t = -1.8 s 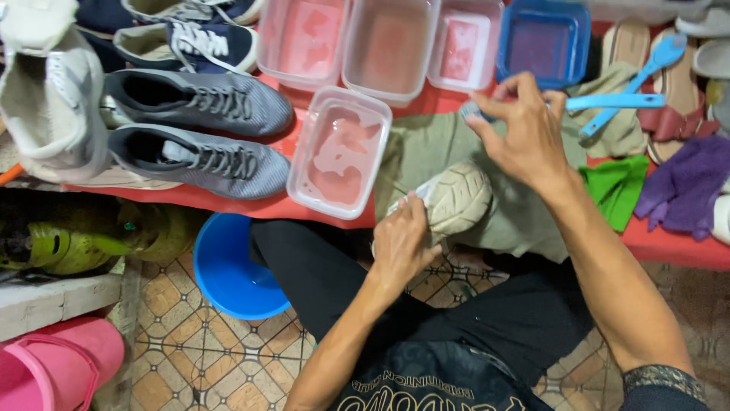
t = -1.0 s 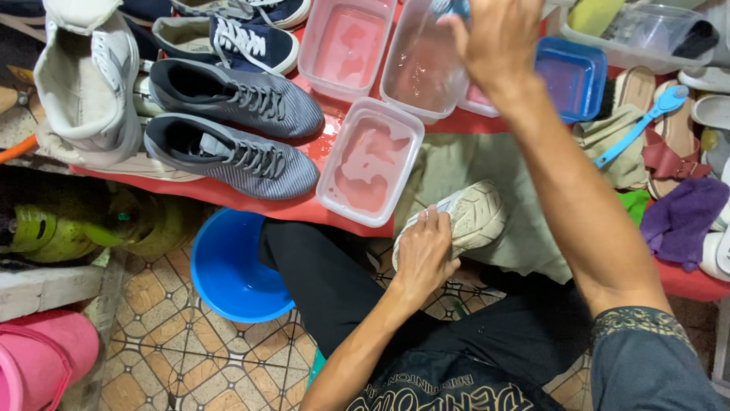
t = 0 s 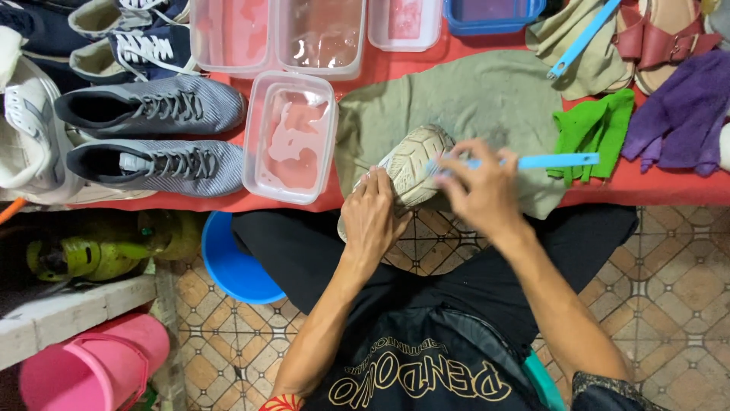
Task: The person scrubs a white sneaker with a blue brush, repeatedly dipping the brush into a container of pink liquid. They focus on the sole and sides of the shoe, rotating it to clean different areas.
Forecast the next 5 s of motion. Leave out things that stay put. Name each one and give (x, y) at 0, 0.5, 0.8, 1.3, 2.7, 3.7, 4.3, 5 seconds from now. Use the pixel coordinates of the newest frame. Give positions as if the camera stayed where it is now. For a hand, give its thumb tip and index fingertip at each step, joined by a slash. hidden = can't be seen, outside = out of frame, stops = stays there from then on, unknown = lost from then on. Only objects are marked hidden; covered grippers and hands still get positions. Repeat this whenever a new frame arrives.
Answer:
white sneaker: (401, 177) (399, 180) (399, 185) (396, 186) (393, 186) (387, 186) (388, 185) (396, 178)
blue long-handled brush: (513, 163) (501, 107) (484, 100) (471, 108) (479, 133) (460, 135) (478, 138) (467, 172)
left hand: (409, 216)/(381, 172) (406, 217)/(381, 175) (408, 220)/(381, 176) (408, 216)/(382, 171) (408, 219)/(380, 172) (404, 215)/(366, 156) (405, 213)/(368, 153) (406, 215)/(375, 158)
right hand: (435, 175)/(437, 160) (421, 158)/(422, 145) (423, 164)/(423, 158) (422, 173)/(418, 166) (403, 156)/(402, 146) (399, 168)/(395, 166) (399, 185)/(399, 174) (399, 211)/(397, 202)

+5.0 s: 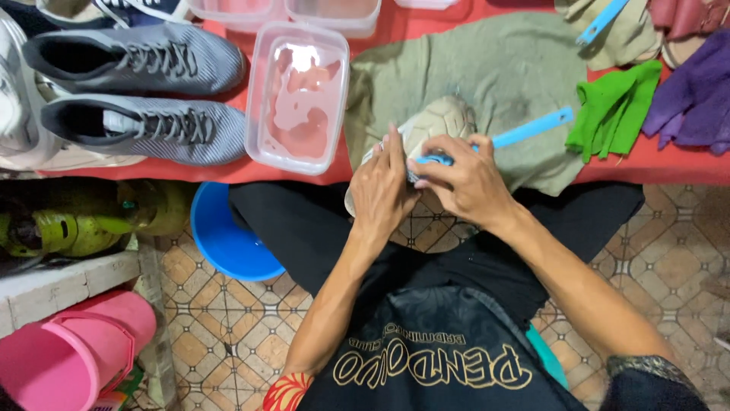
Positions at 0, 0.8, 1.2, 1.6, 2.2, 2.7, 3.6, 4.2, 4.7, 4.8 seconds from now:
blue long-handled brush: (492, 143) (529, 156) (495, 164) (502, 173) (522, 161) (548, 130) (509, 83) (479, 47) (534, 118) (534, 111)
left hand: (420, 188)/(393, 126) (423, 192)/(401, 140) (426, 189)/(400, 143) (419, 194)/(397, 149) (425, 191)/(393, 154) (426, 185)/(391, 151) (432, 184)/(393, 136) (436, 184)/(396, 127) (428, 189)/(406, 133) (428, 189)/(406, 132)
right hand: (415, 184)/(414, 174) (456, 158)/(463, 150) (440, 165)/(443, 168) (450, 172)/(458, 178) (457, 156)/(467, 152) (464, 130)/(474, 118) unknown

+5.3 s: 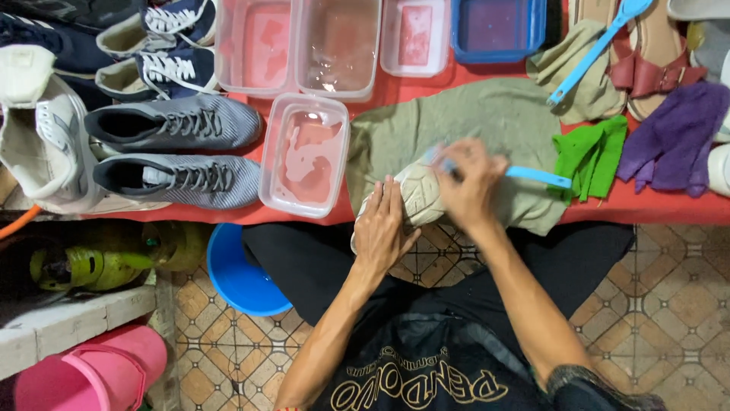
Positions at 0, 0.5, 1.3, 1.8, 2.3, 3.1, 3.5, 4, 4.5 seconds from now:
blue long-handled brush: (500, 170) (509, 164) (488, 166) (491, 168) (468, 172) (493, 152) (481, 175) (505, 172) (485, 172)
left hand: (418, 235)/(396, 186) (418, 235)/(396, 186) (419, 235)/(397, 185) (405, 241)/(388, 190) (410, 241)/(388, 189) (410, 243)/(382, 198) stops
right hand: (422, 172)/(431, 167) (430, 164)/(440, 155) (418, 176)/(427, 167) (426, 184)/(429, 174) (402, 198)/(407, 190) (414, 182)/(418, 176) (406, 194)/(411, 182) (424, 188)/(432, 188) (411, 201)/(418, 194)

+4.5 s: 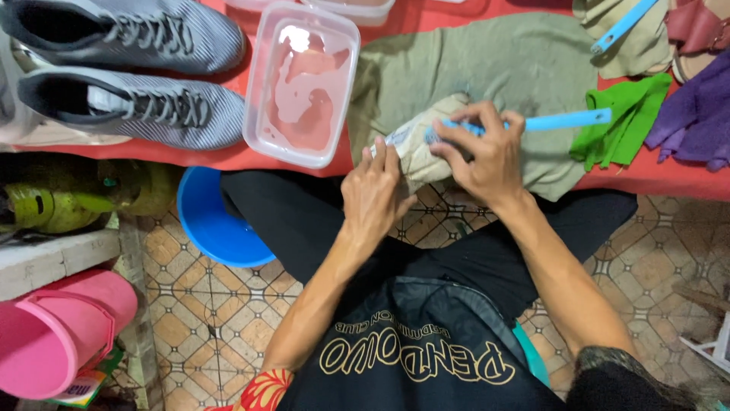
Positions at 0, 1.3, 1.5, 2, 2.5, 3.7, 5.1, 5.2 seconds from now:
blue long-handled brush: (519, 124) (529, 133) (542, 135) (526, 129) (512, 127) (496, 177) (527, 134) (511, 149)
right hand: (427, 153)/(435, 145) (435, 130)/(447, 122) (444, 130)/(454, 125) (435, 125)/(443, 110) (428, 141)/(435, 136) (427, 181)/(432, 171) (435, 142)/(442, 139) (430, 144)/(436, 137)

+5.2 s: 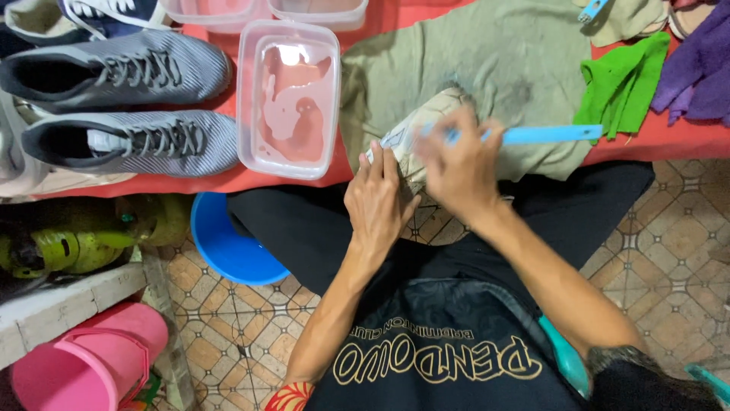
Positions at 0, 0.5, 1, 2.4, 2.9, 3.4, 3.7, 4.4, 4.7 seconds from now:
white sneaker: (408, 146) (413, 147) (411, 147) (412, 151) (408, 167) (404, 149) (409, 155) stops
blue long-handled brush: (506, 135) (490, 138) (505, 130) outside outside (585, 107) (581, 136) (503, 135) (499, 135)
left hand: (417, 200)/(388, 151) (417, 200)/(389, 151) (416, 198)/(389, 147) (425, 194)/(383, 144) (423, 140)/(429, 101) (433, 169)/(432, 92) (467, 165)/(432, 95) (455, 170)/(432, 103) (456, 169)/(430, 106)
right hand: (423, 142)/(428, 134) (424, 132)/(431, 126) (419, 150)/(425, 137) outside outside (493, 110)/(500, 84) (497, 130)/(502, 108) (478, 114)/(481, 101) (480, 116)/(481, 104)

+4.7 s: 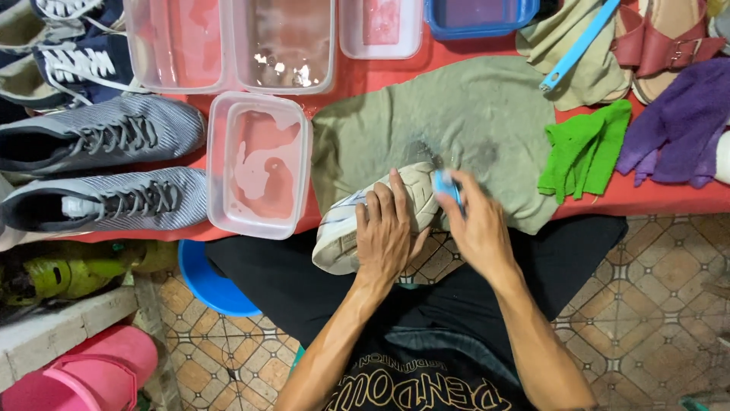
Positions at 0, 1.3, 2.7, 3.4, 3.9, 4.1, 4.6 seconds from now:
blue long-handled brush: (461, 203) (459, 219) (479, 242) (479, 246) (475, 227) (481, 240) (476, 237)
right hand: (440, 187)/(445, 170) (451, 198)/(450, 172) (440, 204)/(441, 175) (441, 205)/(443, 177) (434, 182)/(435, 154) (441, 198)/(443, 170) (432, 196)/(432, 166)

